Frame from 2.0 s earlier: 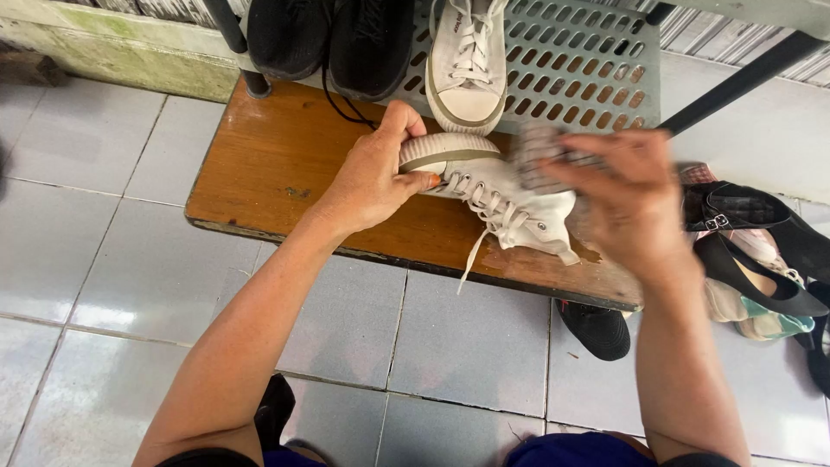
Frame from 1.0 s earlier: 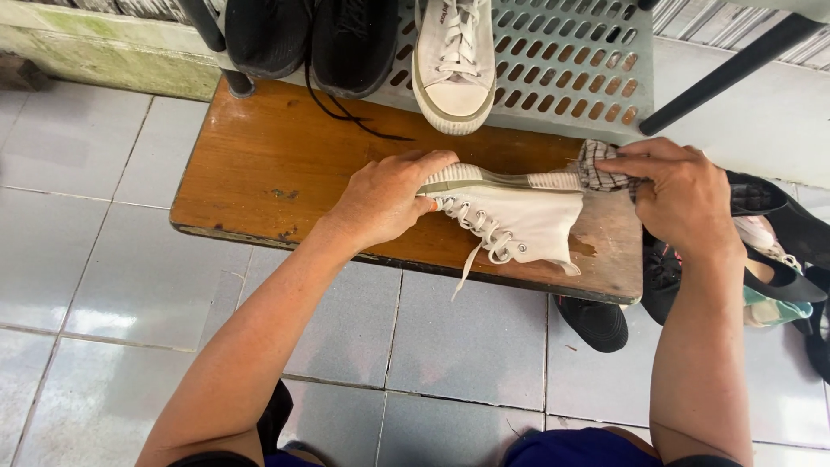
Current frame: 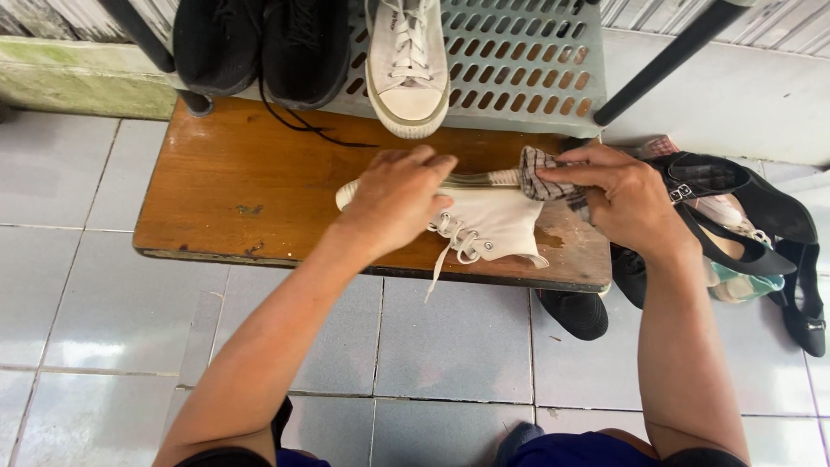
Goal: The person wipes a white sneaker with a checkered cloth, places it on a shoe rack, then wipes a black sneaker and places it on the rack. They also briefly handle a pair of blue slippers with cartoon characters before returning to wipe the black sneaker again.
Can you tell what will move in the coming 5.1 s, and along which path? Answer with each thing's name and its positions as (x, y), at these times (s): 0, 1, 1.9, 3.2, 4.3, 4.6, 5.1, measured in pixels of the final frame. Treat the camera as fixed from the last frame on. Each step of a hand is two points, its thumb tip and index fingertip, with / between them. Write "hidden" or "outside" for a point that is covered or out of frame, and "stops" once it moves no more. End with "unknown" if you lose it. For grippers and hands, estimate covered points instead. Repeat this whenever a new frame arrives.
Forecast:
white canvas sneaker: (464, 213) (518, 135) (377, 147) (374, 163) (476, 166) (490, 180) (494, 170)
checkered cloth: (550, 178) (606, 121) (430, 112) (496, 176) (535, 224) stops
left hand: (450, 203)/(455, 162) (495, 110)/(488, 71) (351, 125)/(336, 49) (330, 104)/(319, 82) (393, 178)/(395, 157) (441, 227)/(444, 175) (438, 180)/(435, 172)
right hand: (604, 191)/(544, 172) (605, 148)/(620, 115) (485, 128)/(445, 111) (545, 183)/(502, 169) (579, 129)/(593, 95) (583, 130)/(591, 102) (570, 130)/(588, 97)

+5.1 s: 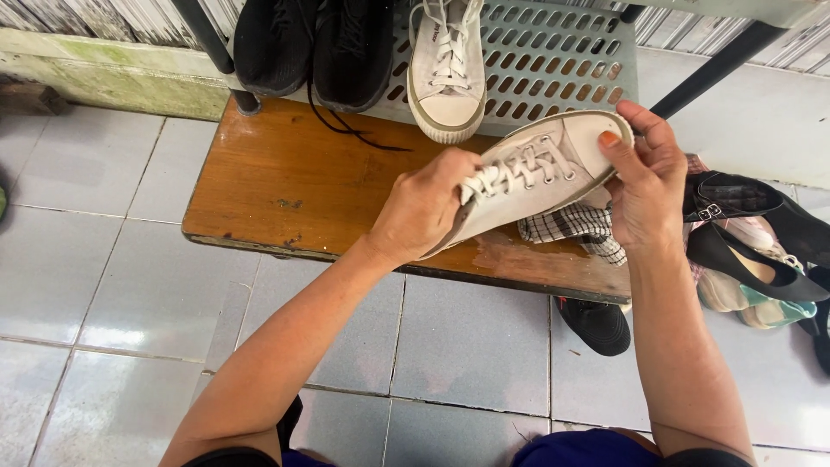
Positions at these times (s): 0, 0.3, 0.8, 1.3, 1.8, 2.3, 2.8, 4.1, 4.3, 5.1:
white canvas sneaker: (525, 175) (504, 182) (504, 193) (446, 130) (448, 163) (463, 162) (472, 171) (466, 160) (469, 159) (449, 160)
checkered cloth: (571, 226) (571, 226) (571, 226) (551, 215) (504, 116) (542, 134) (532, 132) (538, 200) (520, 180) (497, 175)
left hand: (471, 181)/(469, 173) (461, 181)/(458, 167) (488, 183)/(491, 167) (431, 111)/(407, 79) (418, 80)/(425, 39) (444, 98)/(459, 41) (458, 105)/(474, 45) (446, 102)/(453, 50) (452, 103)/(459, 49) (421, 114)/(416, 55)
right hand: (601, 139)/(620, 109) (583, 150)/(604, 110) (580, 144)/(614, 81) (571, 240)/(536, 205) (545, 131)/(525, 105) (574, 141)/(539, 126) (540, 134)/(530, 126) (571, 209)/(522, 177) (544, 188)/(516, 149) (531, 187)/(496, 157)

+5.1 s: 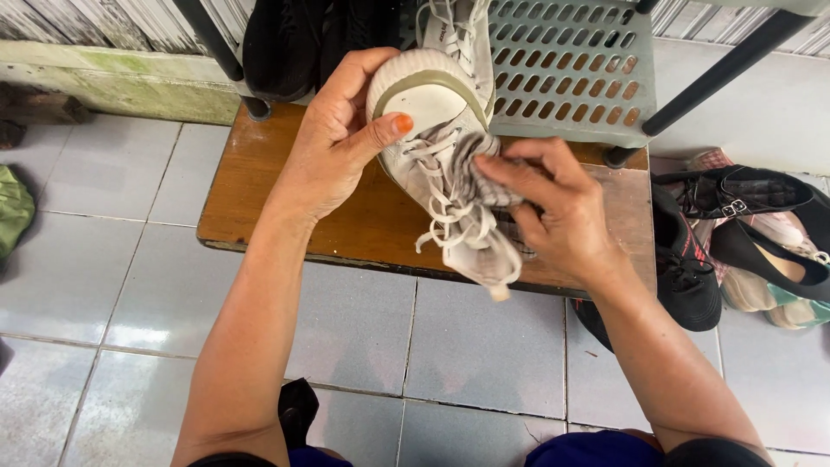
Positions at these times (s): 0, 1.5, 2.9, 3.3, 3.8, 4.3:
white canvas sneaker: (441, 162) (441, 183) (427, 162) (425, 161) (433, 163) (440, 165)
checkered cloth: (490, 175) (512, 180) (524, 235) (528, 190) (529, 177) (544, 189)
left hand: (410, 117)/(405, 58) (400, 139)/(406, 85) (378, 126)/(364, 73) (386, 137)/(388, 80) (394, 140)/(397, 85) (390, 144)/(396, 94)
right hand: (528, 186)/(491, 157) (528, 174)/(506, 142) (569, 227)/(507, 234) (551, 176)/(534, 174) (544, 162)/(522, 157) (561, 196)/(539, 182)

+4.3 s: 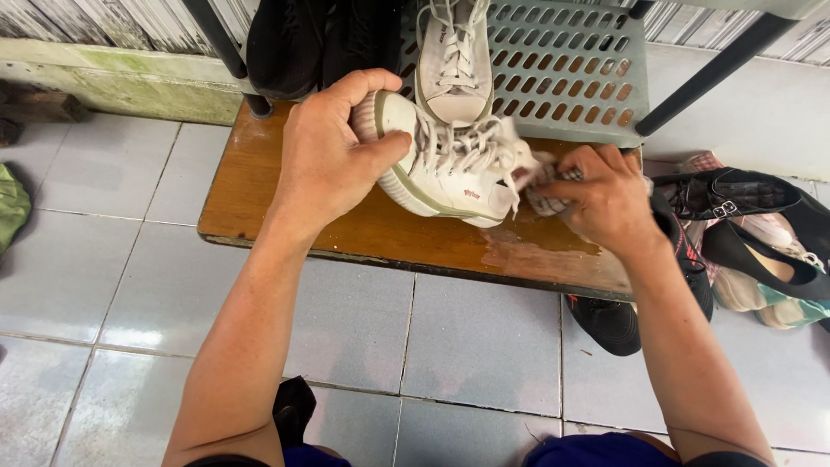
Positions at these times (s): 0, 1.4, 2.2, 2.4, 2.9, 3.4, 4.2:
white canvas sneaker: (447, 163) (555, 89) (553, 77) (550, 76) (555, 71) (553, 67) (538, 71)
white canvas sneaker: (454, 54) (454, 54) (454, 54) (454, 54) (465, 55) (471, 58) (457, 67)
checkered cloth: (550, 188) (642, 215) stops
left hand: (399, 143)/(405, 94) (513, 165)/(477, 145) (526, 154)/(504, 138) (521, 162)/(507, 140) (474, 154)/(485, 99) (495, 142)/(466, 97) (499, 153)/(494, 98)
right hand: (565, 197)/(543, 183) (566, 142)/(590, 95) (575, 130)/(596, 103) (561, 145)/(589, 109) (538, 156)/(572, 110) (532, 149)/(572, 102) (554, 153)/(581, 110)

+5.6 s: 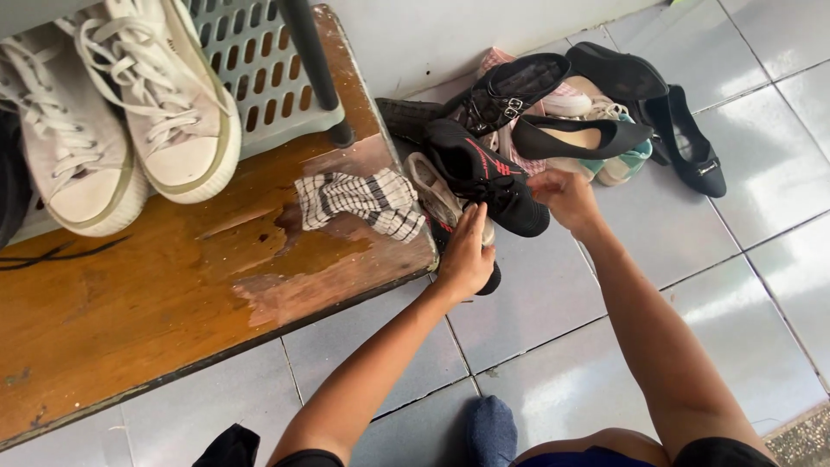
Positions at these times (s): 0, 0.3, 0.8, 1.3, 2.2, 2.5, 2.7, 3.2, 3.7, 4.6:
checkered cloth: (359, 202) (359, 202) (359, 202) (359, 202) (324, 198) (317, 170) (212, 242) (195, 270) (152, 294) (283, 211)
black sneaker with red markings: (486, 176) (489, 177) (535, 169) (596, 118) (155, 293) (133, 305) (128, 309) (144, 306) (155, 308) (166, 301)
left hand: (491, 248)/(484, 202) (487, 214)/(474, 175) (523, 192)/(512, 173) (606, 184)/(569, 156) (172, 289)/(155, 270) (154, 308)/(128, 259) (132, 299)/(96, 251) (168, 293)/(113, 233) (189, 311)/(175, 262) (109, 253)/(75, 206)
right hand: (531, 197)/(525, 182) (531, 216)/(544, 191) (573, 188)/(588, 171) (727, 91)/(715, 79) (332, 208)/(292, 173) (360, 184)/(314, 156) (281, 240)/(218, 220) (271, 247)/(218, 260) (238, 253)/(187, 277) (315, 211)/(278, 155)

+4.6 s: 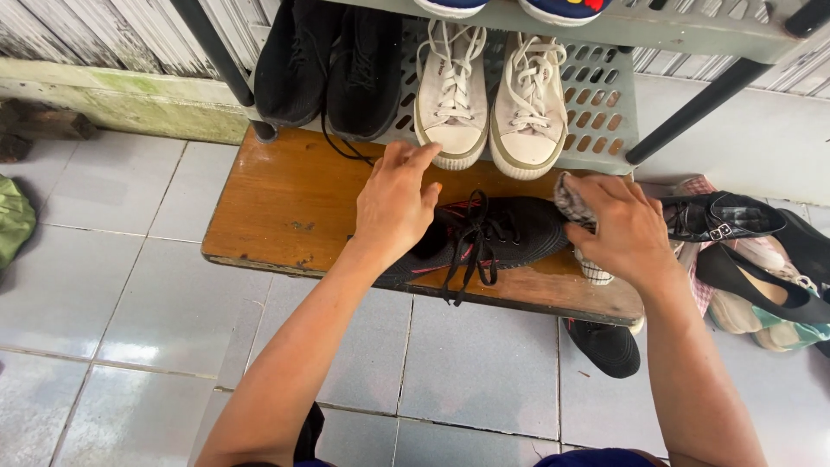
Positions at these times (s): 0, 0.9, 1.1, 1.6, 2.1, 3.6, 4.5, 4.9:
white canvas sneaker: (528, 104) (528, 104) (528, 104) (519, 100) (505, 97) (513, 113) (513, 113) hidden
white canvas sneaker: (453, 93) (436, 84) (434, 87) (428, 84) (430, 86) (456, 118) stops
blue slipper with cartoon characters: (450, 5) (450, 5) (450, 5) (450, 5) (450, 5) (450, 5) (456, 18) (462, 70)
blue slipper with cartoon characters: (565, 9) (565, 9) (565, 9) (565, 9) (565, 9) (565, 9) (571, 6) (574, 57)
left hand: (437, 190)/(437, 150) (412, 152)/(414, 126) (415, 155)/(412, 126) (436, 153)/(428, 130) (436, 155)/(424, 127) (436, 26)/outside (471, 89)/(437, 37) (475, 181)/(453, 121)
right hand: (571, 231)/(567, 181) (443, 166)/(430, 132) (454, 174)/(442, 145) (501, 175)/(545, 121) (496, 178)/(520, 130) (565, 101)/(608, 32) (577, 52)/(604, 9) (569, 152)/(586, 115)

